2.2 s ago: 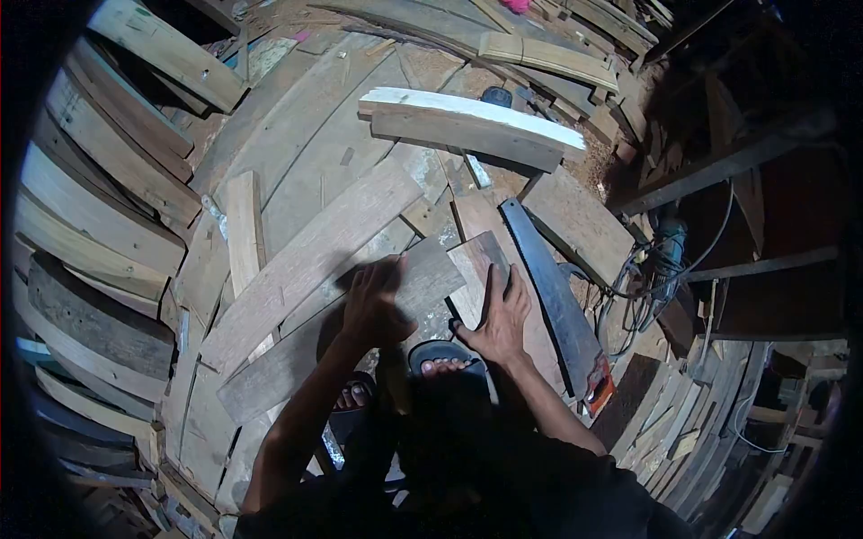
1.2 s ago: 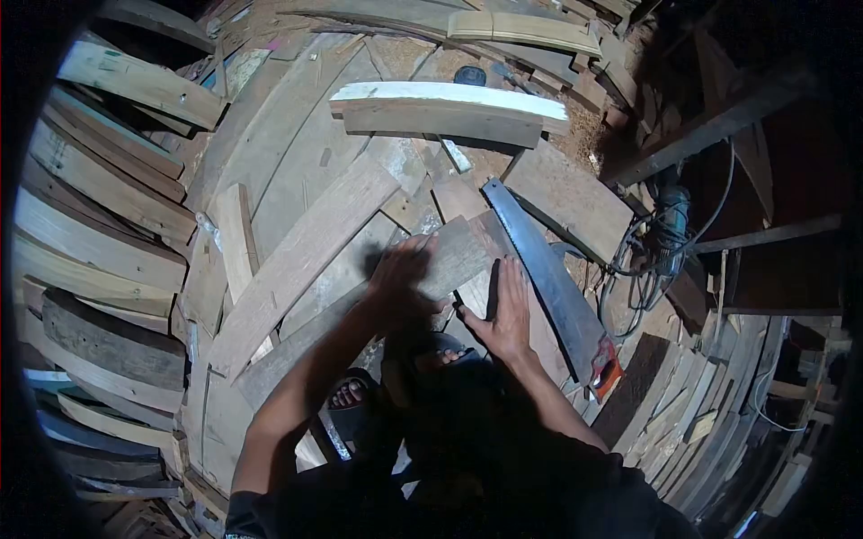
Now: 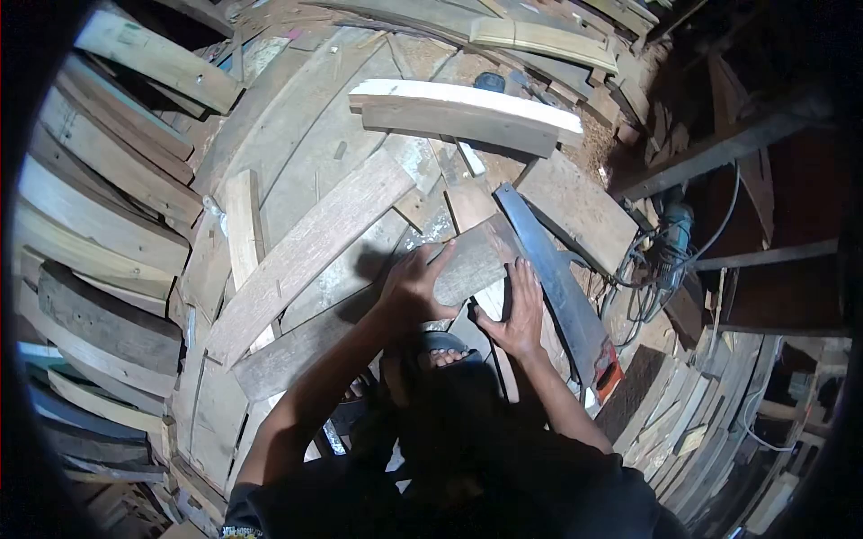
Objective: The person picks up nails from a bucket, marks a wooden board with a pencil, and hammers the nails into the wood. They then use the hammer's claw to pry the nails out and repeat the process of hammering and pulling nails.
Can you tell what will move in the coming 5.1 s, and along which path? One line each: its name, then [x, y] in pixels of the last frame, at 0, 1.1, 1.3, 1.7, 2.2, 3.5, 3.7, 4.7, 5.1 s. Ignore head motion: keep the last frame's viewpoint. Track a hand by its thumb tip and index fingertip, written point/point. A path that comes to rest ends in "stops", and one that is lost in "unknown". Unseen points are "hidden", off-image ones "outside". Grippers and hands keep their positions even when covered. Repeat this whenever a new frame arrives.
grey wooden board: [378, 305] [339, 321] stops
left hand: [453, 307]/[453, 242] [262, 508]/[251, 499] [278, 533]/[270, 527] [272, 522]/[259, 516] [273, 524]/[269, 522] [259, 534]/[260, 536] [237, 522]/[225, 509] [248, 537]/[255, 538] [259, 512]/[255, 508]
right hand: [479, 310]/[512, 263] [465, 278]/[466, 251] [465, 272]/[465, 240] [526, 310]/[536, 262] [580, 321]/[587, 279] [584, 345]/[593, 309] [589, 398]/[605, 364] [622, 408]/[634, 383] [624, 404]/[636, 378]

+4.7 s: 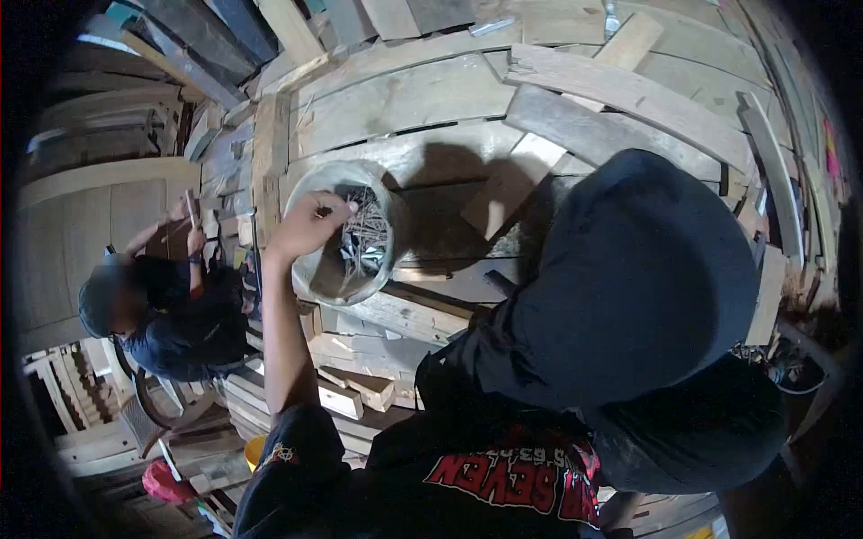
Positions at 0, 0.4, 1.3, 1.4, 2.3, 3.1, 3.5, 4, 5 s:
long metal nail: hidden hidden [334, 200] [331, 195] [581, 146] [638, 168] [626, 165] [615, 164] [621, 169]
left hand: [355, 204]/[347, 215] [352, 201]/[348, 195] [339, 189]/[341, 191] [328, 184]/[334, 184] [403, 113]/[426, 111] [453, 159]/[462, 126] [322, 190]/[317, 176] [364, 213]/[356, 190] [362, 203]/[360, 206]
right hand: [697, 417]/[710, 411] [702, 415]/[714, 408] [717, 407]/[727, 399] [731, 397]/[740, 388] [614, 115]/[569, 118] [633, 142]/[617, 133] [638, 147]/[618, 151] [615, 150]/[609, 157] [621, 151]/[617, 170]

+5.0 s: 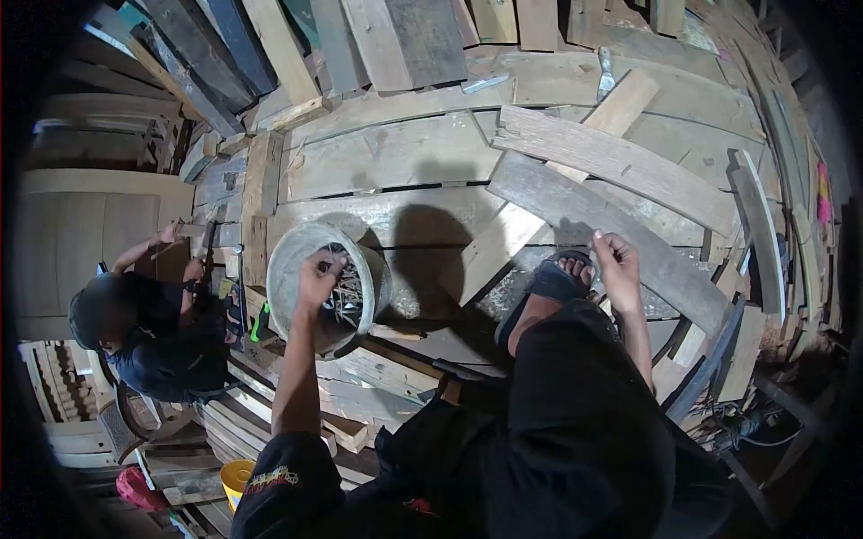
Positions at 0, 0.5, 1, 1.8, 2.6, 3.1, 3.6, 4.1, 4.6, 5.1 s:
long metal nail: [595, 251] [597, 251] [588, 252] [587, 259] [596, 257] [599, 253] [575, 256] hidden hidden hidden
metal nail: hidden hidden hidden hidden hidden [300, 245] [316, 259] [413, 258] [592, 260] [756, 264]
left hand: [343, 262]/[341, 264] [322, 287]/[311, 271] [317, 264]/[321, 253] [334, 280]/[332, 258] [333, 274]/[333, 260] [304, 244]/[306, 242] [310, 243]/[321, 238] [239, 252]/[247, 241] [237, 251]/[252, 221] [754, 266]/[756, 262]
right hand: [597, 232]/[591, 251] [598, 237]/[594, 255] [585, 241]/[585, 257] [586, 249]/[586, 256] [595, 246]/[594, 256] [599, 243]/[598, 252] [572, 250]/[571, 254] [356, 284]/[348, 272] [755, 271]/[757, 205] [722, 415]/[725, 411]

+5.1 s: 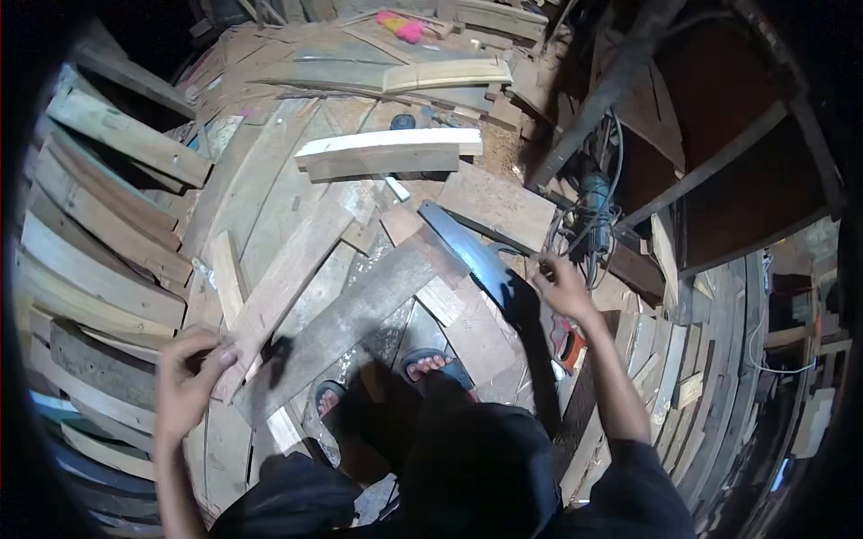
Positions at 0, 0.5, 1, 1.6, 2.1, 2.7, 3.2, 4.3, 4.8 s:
hand saw with orange handle: [499, 279] [496, 279] [517, 278] [472, 159] [451, 150] stops
claw hammer: hidden hidden hidden [488, 260] [488, 260] [499, 278] [502, 285] [438, 267] [434, 266]
metal nail: [232, 345] [378, 256] hidden hidden hidden [384, 259] [393, 252] stops
left hand: [228, 355]/[228, 347] [382, 255]/[380, 250] [387, 297]/[387, 296] [390, 315]/[388, 313] [383, 308]/[384, 307] [387, 260]/[385, 259] [396, 253]/[395, 251] [393, 262]/[395, 266] [392, 266]/[394, 264]
right hand: [529, 275]/[535, 260] [539, 302]/[552, 300] [563, 317]/[577, 323] [494, 143]/[507, 148] [486, 192]/[492, 180] [514, 315]/[529, 300] [520, 302]/[513, 320] [467, 303]/[477, 304] [468, 304]/[478, 304]

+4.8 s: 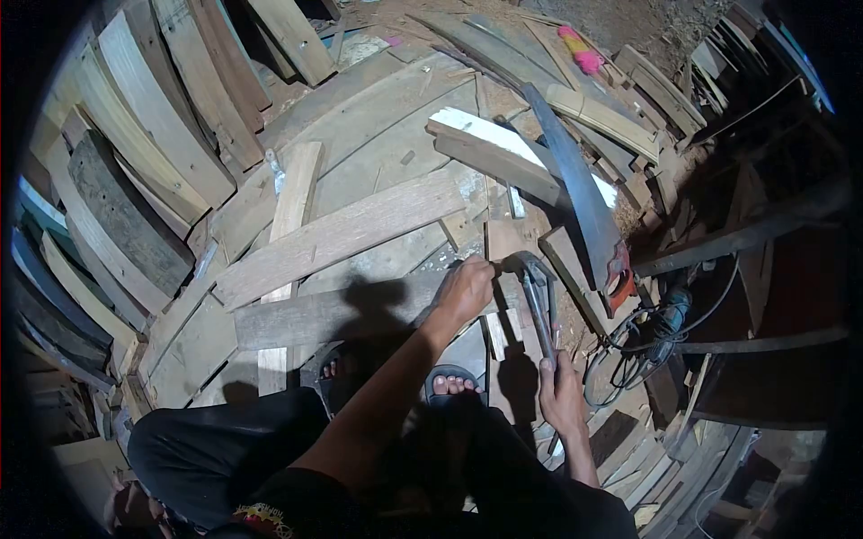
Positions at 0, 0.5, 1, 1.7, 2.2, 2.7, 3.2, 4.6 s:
left hand: [485, 279]/[488, 278] [489, 275]/[488, 279] [487, 282]/[488, 277] [485, 282]/[489, 277] [487, 281]/[490, 278] [487, 284]/[492, 276] [494, 288]/[494, 267] [432, 327]/[417, 273]

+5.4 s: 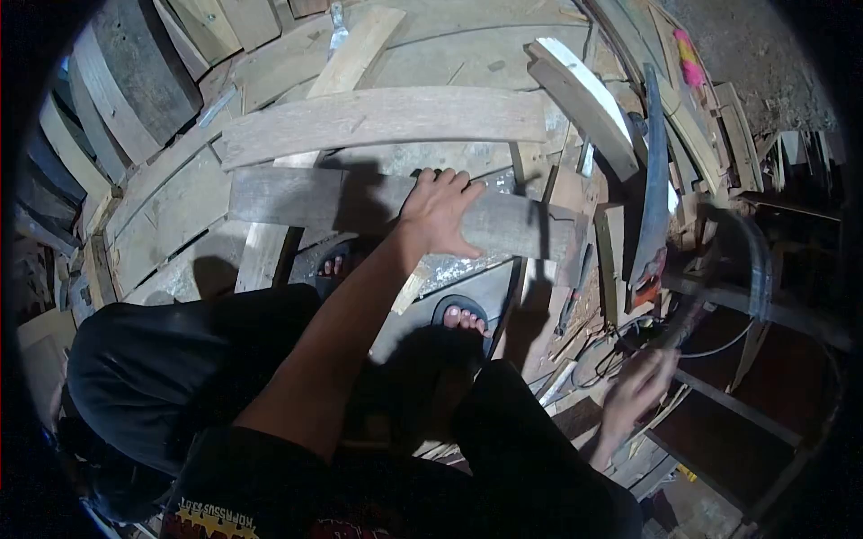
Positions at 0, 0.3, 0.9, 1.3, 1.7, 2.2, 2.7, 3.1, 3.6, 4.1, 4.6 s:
claw hammer: [701, 294] [687, 312] [685, 305] [797, 370] [584, 260] [597, 283] [704, 321] [752, 305] [596, 294] [598, 280] [746, 355]
right hand: [654, 351]/[649, 346] [619, 327]/[626, 324] [630, 331]/[630, 325] [745, 381]/[719, 352] [575, 314]/[563, 323] [581, 329]/[579, 324] [643, 342]/[638, 339] [703, 347]/[685, 341] [572, 338]/[561, 343] [579, 326]/[567, 333] [702, 377]/[666, 360]

